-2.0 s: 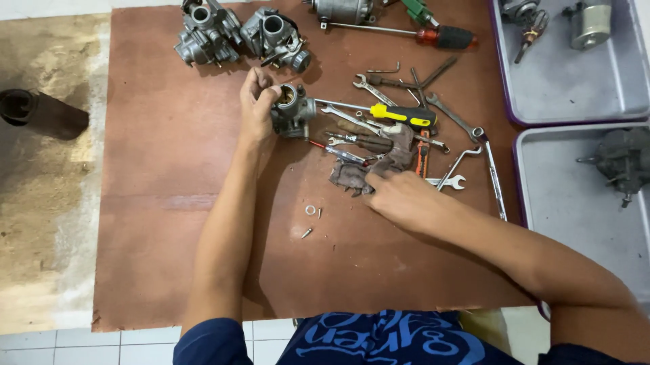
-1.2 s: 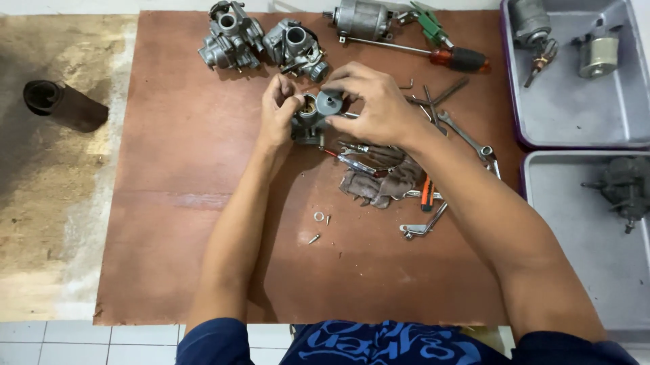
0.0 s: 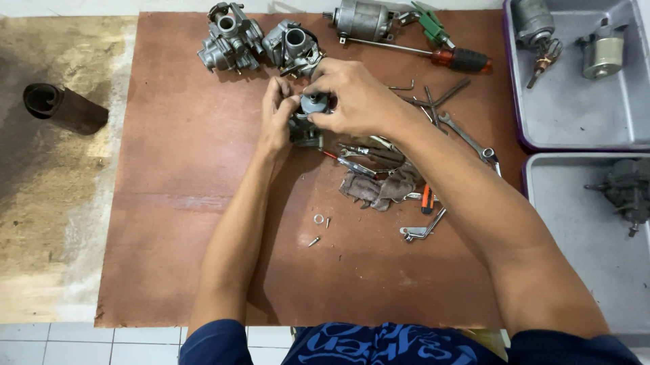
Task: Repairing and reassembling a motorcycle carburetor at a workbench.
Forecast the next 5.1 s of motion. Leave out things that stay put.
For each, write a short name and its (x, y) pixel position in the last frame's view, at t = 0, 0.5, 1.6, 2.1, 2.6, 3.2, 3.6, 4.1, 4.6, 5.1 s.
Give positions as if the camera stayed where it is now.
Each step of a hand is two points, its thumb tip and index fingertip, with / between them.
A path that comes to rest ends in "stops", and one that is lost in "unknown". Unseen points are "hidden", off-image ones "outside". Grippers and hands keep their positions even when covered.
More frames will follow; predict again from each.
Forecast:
left hand: (295, 101)/(288, 96) (266, 84)/(288, 95) (271, 88)/(292, 93) (275, 88)/(295, 93) (301, 98)/(294, 94) (291, 91)/(291, 85) (291, 88)/(291, 80) (292, 86)/(291, 78) (297, 85)/(298, 77) (285, 85)/(291, 70)
right hand: (316, 115)/(306, 94) (313, 116)/(302, 94) (294, 118)/(317, 91) (304, 117)/(336, 104) (302, 120)/(335, 97) (293, 121)/(309, 91) (290, 121)/(308, 88) (293, 115)/(303, 87) (291, 119)/(299, 75) (289, 116)/(309, 83)

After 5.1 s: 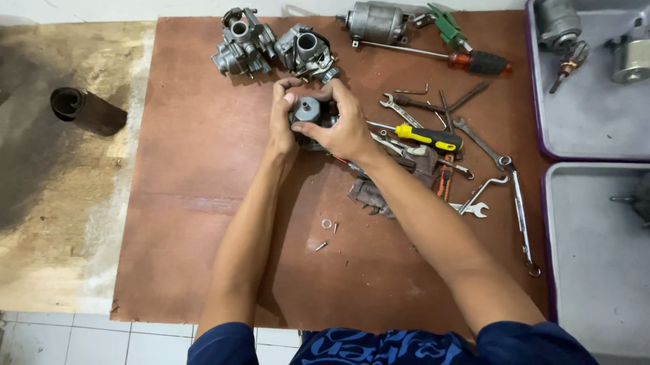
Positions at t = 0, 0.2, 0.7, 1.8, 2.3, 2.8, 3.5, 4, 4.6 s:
gray metal carburetor body: (312, 132) (311, 134) (311, 133) (311, 136) (311, 136) (314, 128) (308, 120) (305, 139) (308, 154)
round gray carburetor cap: (307, 109) (305, 110) (306, 111) (307, 114) (307, 114) (317, 106) (343, 83) (346, 108) hidden
left hand: (291, 96)/(297, 81) (295, 97)/(299, 83) (271, 88)/(296, 79) (270, 93)/(297, 87) (269, 95)/(295, 87) (264, 88)/(298, 73) (260, 86)/(295, 84) (266, 98)/(303, 110) (286, 111)/(310, 124)
right hand: (294, 128)/(313, 95) (299, 125)/(305, 101) (297, 127)/(302, 90) (298, 130)/(306, 102) (298, 129)/(303, 97) (305, 117)/(310, 95) (366, 66)/(337, 80) (329, 89)/(313, 96) (343, 119)/(334, 131)

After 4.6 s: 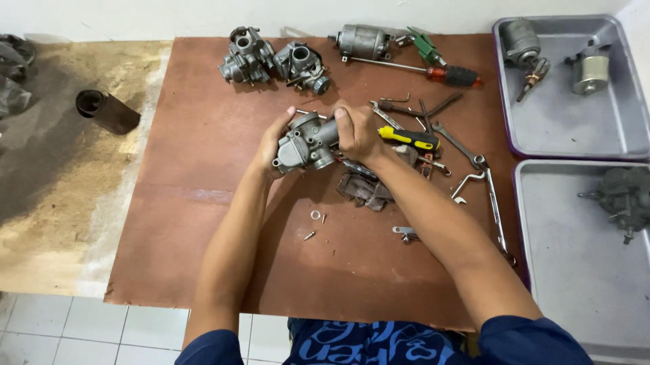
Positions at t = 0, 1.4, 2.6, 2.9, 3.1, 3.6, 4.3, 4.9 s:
gray metal carburetor body: (306, 144) (315, 143) (321, 139) (319, 134) (315, 135) stops
left hand: (289, 106)/(310, 121) (315, 115)/(312, 129) (308, 114)/(309, 124) (300, 111)/(313, 118) (294, 106)/(313, 119) (278, 102)/(310, 114) (251, 106)/(305, 97) (285, 114)/(309, 115)
right hand: (338, 110)/(330, 122) (343, 115)/(340, 125) (353, 109)/(341, 117) (347, 105)/(341, 114) (343, 109)/(341, 120) (333, 129)/(329, 126) (343, 139)/(334, 123) (347, 133)/(338, 113)

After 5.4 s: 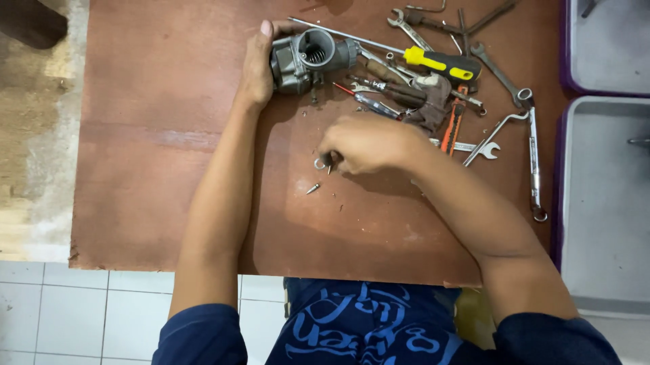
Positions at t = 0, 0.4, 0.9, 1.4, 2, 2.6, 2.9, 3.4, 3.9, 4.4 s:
gray metal carburetor body: (306, 61) (305, 61) (303, 64) (311, 71) (320, 74) stops
round gray carburetor cap: (350, 53) (350, 55) hidden hidden (357, 94) (347, 107) stops
small thin metal screw: (330, 168) (321, 156) (320, 80) (327, 57) (334, 50) (334, 53) (335, 57) hidden hidden hidden
left hand: (265, 26)/(303, 30) (264, 26)/(305, 32) (268, 25)/(312, 25) (275, 25)/(320, 20) (302, 49)/(324, 25) (303, 32)/(314, 55) (303, 31)/(317, 51) (304, 30)/(321, 49) stops
right hand: (348, 163)/(340, 163) (331, 155)/(326, 151) (332, 81)/(329, 76) (336, 64)/(334, 61) (343, 49)/(341, 56) (341, 54)/(341, 58) (344, 57)/(334, 48) (336, 68)/(322, 56) (338, 65)/(321, 52) (342, 62)/(324, 48)

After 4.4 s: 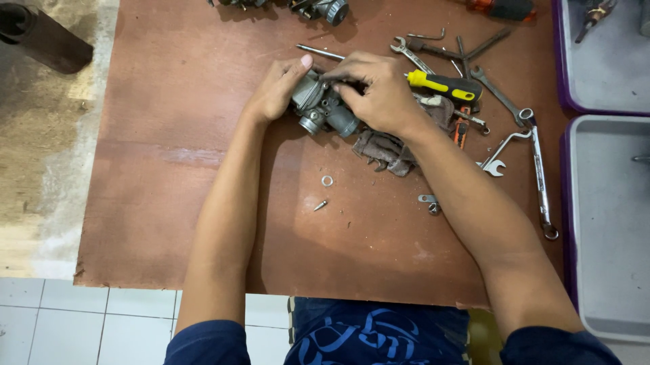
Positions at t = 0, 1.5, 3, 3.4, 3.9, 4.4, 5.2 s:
small red screwdriver with clear handle: (372, 122) (372, 122) (372, 122) (372, 122) (372, 122) (372, 122) (405, 71)
left hand: (308, 60)/(322, 75) (309, 61)/(321, 76) (308, 59)/(322, 77) (308, 58)/(321, 80) (307, 59)/(321, 76) (304, 56)/(318, 75) (294, 60)/(310, 77)
right hand: (341, 88)/(325, 76) (336, 91)/(326, 80) (332, 87)/(327, 84) (332, 87)/(333, 83) (329, 88)/(328, 78) (386, 113)/(387, 91) (400, 80)/(392, 51)

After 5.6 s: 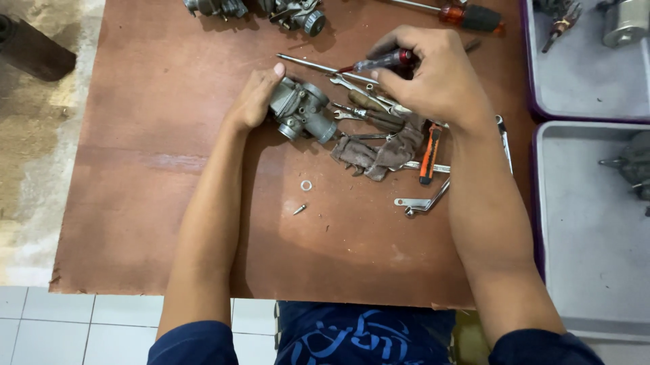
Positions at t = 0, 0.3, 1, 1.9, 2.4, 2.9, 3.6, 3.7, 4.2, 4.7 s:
small red screwdriver with clear handle: (379, 63) (367, 64) (347, 51) (320, 65) (315, 78) (313, 80) (322, 76) (323, 76) (332, 75) (325, 80)
left hand: (279, 68)/(281, 96) (278, 68)/(282, 97) (286, 77)/(293, 107) (281, 82)/(298, 99) (280, 80)/(292, 104) (280, 81)/(295, 99) (280, 81)/(295, 99) (280, 81)/(294, 99) (280, 81)/(297, 94) (279, 79)/(297, 93)
right hand: (382, 76)/(375, 56) (367, 73)/(364, 55) (349, 57)/(336, 20) (325, 72)/(306, 38) (319, 88)/(290, 61) (311, 91)/(287, 51) (309, 80)/(300, 54) (319, 81)/(300, 51) (324, 70)/(320, 40) (326, 86)/(315, 61)

